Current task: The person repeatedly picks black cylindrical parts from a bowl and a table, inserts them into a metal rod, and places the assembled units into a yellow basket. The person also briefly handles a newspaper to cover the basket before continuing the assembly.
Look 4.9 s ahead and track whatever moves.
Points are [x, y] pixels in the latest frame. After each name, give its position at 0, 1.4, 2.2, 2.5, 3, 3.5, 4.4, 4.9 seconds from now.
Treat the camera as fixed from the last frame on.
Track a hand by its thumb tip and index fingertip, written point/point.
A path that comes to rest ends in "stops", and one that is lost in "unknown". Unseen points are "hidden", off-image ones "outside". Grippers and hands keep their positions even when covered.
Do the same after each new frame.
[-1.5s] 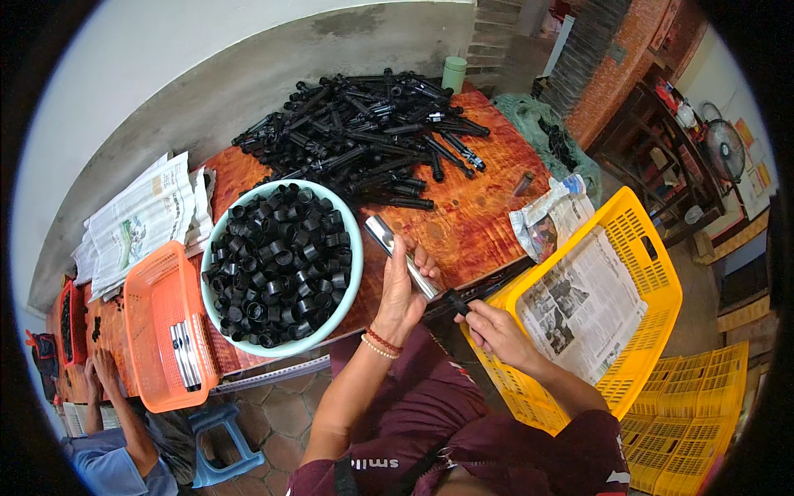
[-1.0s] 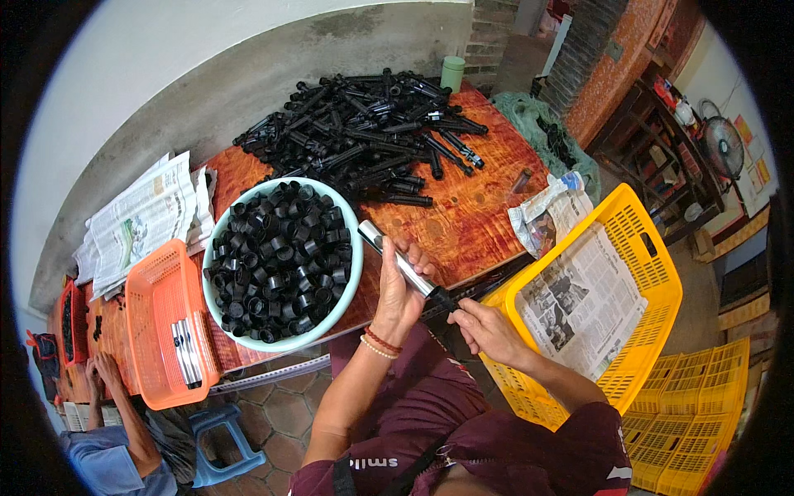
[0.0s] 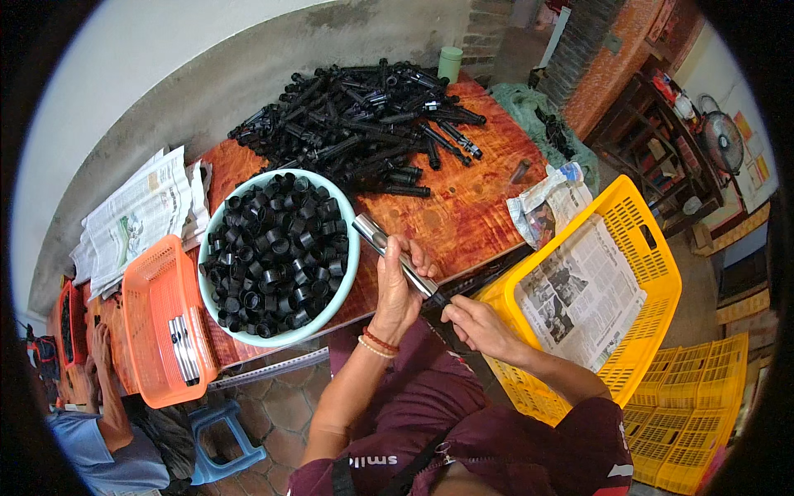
shiny metal tube: [396, 255] [393, 268] [370, 274] [365, 279] [347, 269] [400, 276] [373, 275] [375, 276]
black plastic insert rod: [452, 310] [446, 310] [435, 310] stops
left hand: [390, 236]/[407, 248] [390, 256]/[404, 263] [375, 247]/[375, 273] [370, 254]/[370, 279] [337, 235]/[342, 266] [406, 253]/[411, 280] [376, 251]/[374, 278] [383, 255]/[381, 282]
right hand: [447, 308]/[452, 323] [429, 309]/[438, 305] [436, 317]/[451, 312] [431, 323]/[444, 310] [457, 346]/[449, 266] [446, 334]/[431, 262] [417, 316]/[434, 304] [421, 319]/[434, 308]

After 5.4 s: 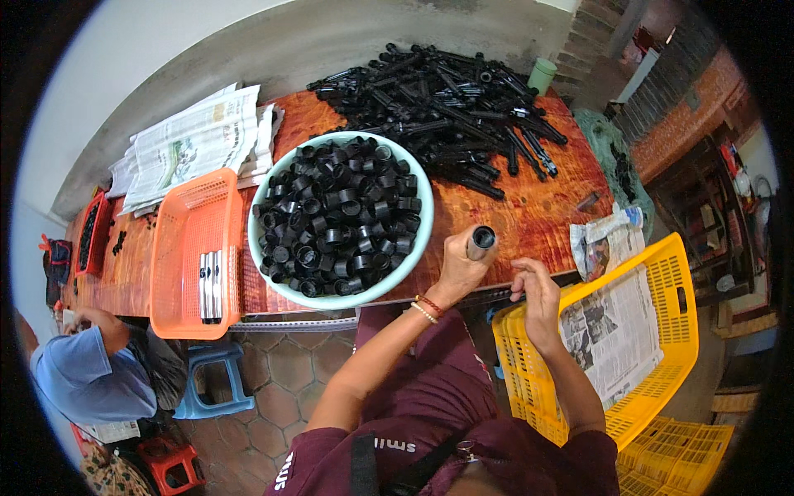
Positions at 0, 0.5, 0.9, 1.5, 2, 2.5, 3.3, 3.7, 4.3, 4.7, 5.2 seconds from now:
shiny metal tube: [478, 246] [489, 242] [484, 247] [472, 248] [467, 256] [467, 256] hidden hidden hidden hidden [459, 249]
black plastic cap: hidden hidden [391, 208] [478, 198] [478, 246] [479, 243] hidden hidden hidden hidden [462, 230]
left hand: [496, 238]/[485, 248] [484, 256]/[473, 249] [484, 262]/[480, 242] [485, 249]/[474, 245] [487, 254]/[481, 236] [491, 254]/[481, 235] [490, 269]/[483, 249] [481, 282]/[479, 262] [493, 277]/[483, 254] [497, 266]/[482, 243] [472, 275]/[463, 261]
right hand: [525, 274]/[514, 264] [410, 234]/[406, 218] [391, 221]/[384, 198] [479, 218]/[479, 188] [484, 258]/[476, 239] [484, 256]/[484, 236] [411, 254]/[444, 254] [413, 265]/[441, 257] [421, 262]/[437, 255] [426, 241]/[446, 243] [509, 215]/[487, 227]

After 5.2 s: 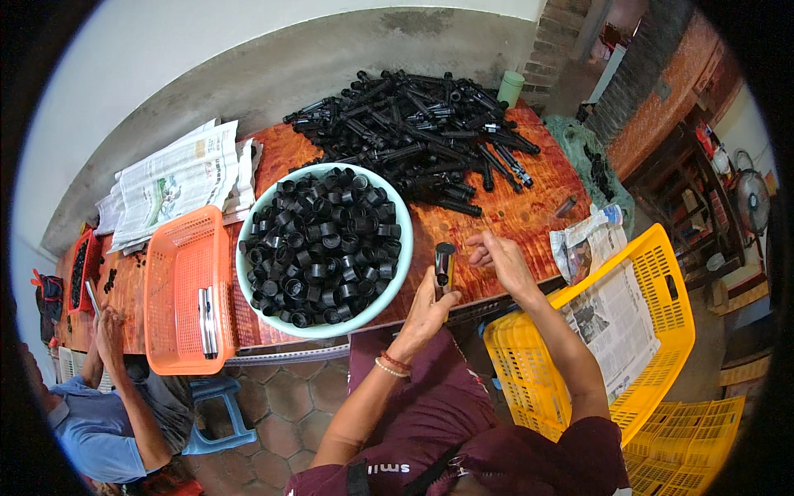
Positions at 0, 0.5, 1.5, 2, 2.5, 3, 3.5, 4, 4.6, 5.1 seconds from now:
shiny metal tube: [443, 269] [439, 291] [386, 336] [444, 265] [444, 268] [446, 271] [453, 268] [459, 265] stops
black plastic cap: [444, 250] [438, 273] [383, 321] [447, 254] [446, 260] [451, 263] [460, 260] [468, 258] [476, 254] [476, 253]
short metal cylinder tool: [564, 207] [564, 207] [564, 207] [564, 207] [564, 207] [566, 208] [575, 176] [502, 236] [487, 239] [484, 238]
left hand: [458, 293]/[448, 280] [461, 304]/[451, 291] [413, 342]/[397, 323] [467, 259]/[450, 266] [466, 258]/[450, 269] [464, 261]/[452, 268] [468, 263]/[455, 265] [471, 260]/[461, 264] stops
right hand: [488, 231]/[468, 245] [478, 246]/[475, 249] [472, 257]/[474, 256] [473, 254]/[474, 250] [590, 213]/[597, 198] [565, 206]/[577, 198] [583, 165]/[578, 177] [495, 252]/[487, 228] [505, 246]/[474, 233] [505, 234]/[476, 228]

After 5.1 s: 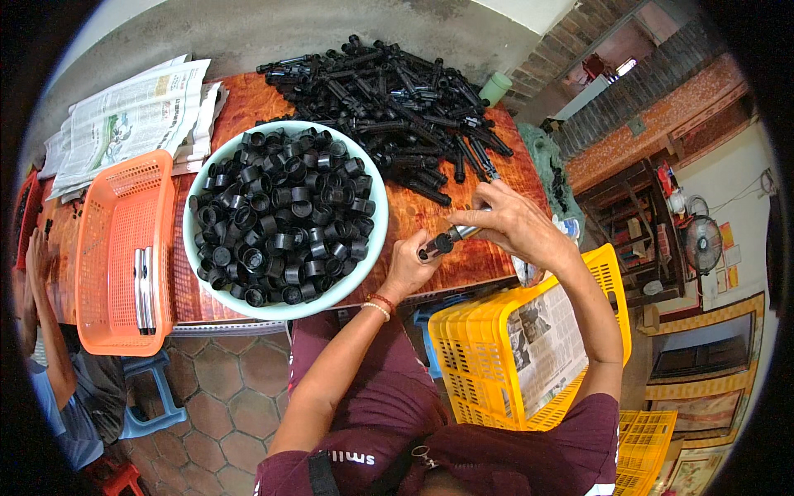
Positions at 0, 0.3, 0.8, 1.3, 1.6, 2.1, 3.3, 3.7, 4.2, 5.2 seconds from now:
black plastic cap: [442, 243] [441, 243] [442, 242] [440, 244] [443, 242] [444, 242] [444, 243] [442, 247] [446, 249] [422, 242]
short metal cylinder tool: [464, 231] [464, 230] [464, 226] [454, 233] [458, 229] [473, 222] [454, 234] hidden hidden [570, 211]
right hand: [485, 230]/[458, 219] [486, 228]/[456, 221] [476, 236]/[455, 225] [467, 246]/[463, 235] [476, 241]/[458, 228] [484, 232]/[469, 214] [478, 239]/[460, 222] [467, 248]/[464, 237] [464, 244]/[471, 242] [583, 202]/[562, 197]

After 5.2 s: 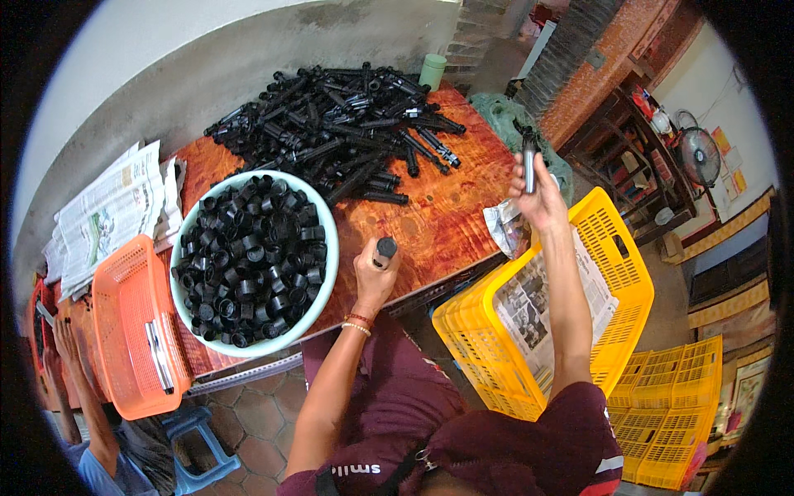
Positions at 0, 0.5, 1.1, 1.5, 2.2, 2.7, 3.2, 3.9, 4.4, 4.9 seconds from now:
shiny metal tube: [381, 258] [370, 257] [370, 255] [395, 282] [144, 357] [148, 359] hidden hidden hidden hidden
black plastic cap: [386, 247] [371, 247] [371, 245] [398, 258] [161, 386] hidden hidden hidden hidden hidden
short metal cylinder tool: [528, 167] [508, 200] [486, 187] [487, 189] stops
shiny metal tube: hidden hidden hidden hidden hidden hidden [536, 381] [539, 380] [580, 269] [502, 261]
left hand: [396, 248]/[384, 252] [387, 248]/[379, 255] [385, 246]/[377, 249] [399, 304]/[385, 268] [145, 355]/[142, 356] [147, 352]/[142, 353] [135, 344]/[131, 347] [202, 350]/[211, 347] [476, 492]/[503, 487] [420, 366]/[434, 368]
right hand: [540, 153]/[517, 155] [513, 184]/[514, 177] [476, 191]/[486, 180] [497, 186]/[507, 169] [467, 224]/[469, 217] [465, 226]/[468, 221] [563, 266]/[566, 265] [541, 370]/[546, 371] [599, 275]/[598, 277] [506, 293]/[514, 290]

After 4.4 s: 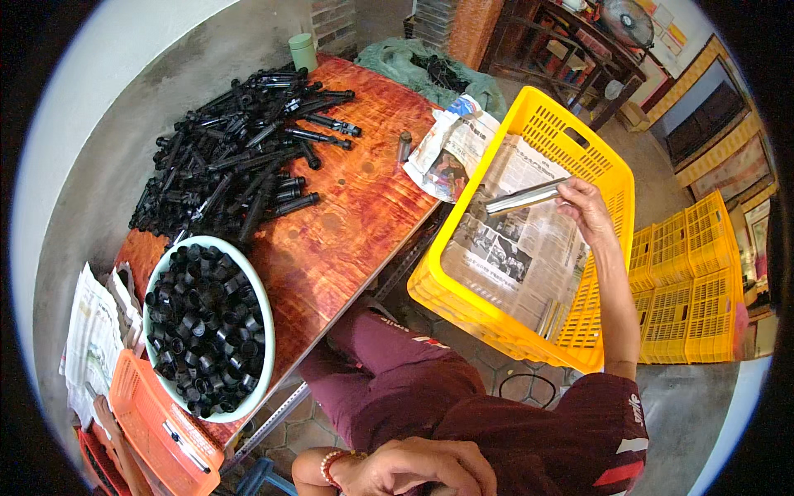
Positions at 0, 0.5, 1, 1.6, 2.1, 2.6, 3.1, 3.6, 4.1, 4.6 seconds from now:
shiny metal tube: [526, 197] [400, 245] [318, 340] [326, 353] [338, 347] [323, 344] [321, 340] [313, 337] [296, 288] [298, 295]
black plastic insert rod: hidden hidden hidden hidden hidden [322, 245] [322, 236] [347, 264] [406, 317] [396, 323]
bunch of black plastic rods: hidden hidden hidden [219, 222] [262, 251] [260, 266] stops
left hand: outside [364, 386]/[388, 376] [323, 311]/[331, 324] [330, 326]/[335, 337] [344, 321]/[346, 333] [327, 320]/[333, 328] [326, 318]/[329, 311] [323, 309]/[327, 316] [302, 259]/[310, 267] [311, 272]/[314, 262]
right hand: [561, 187]/[561, 189] [452, 254]/[459, 249] [361, 287]/[354, 270] [267, 237]/[216, 228] [306, 246]/[273, 252] [337, 223]/[317, 208] [316, 246]/[330, 218] [340, 257]/[335, 247] [400, 305]/[388, 317] [380, 307]/[378, 324]

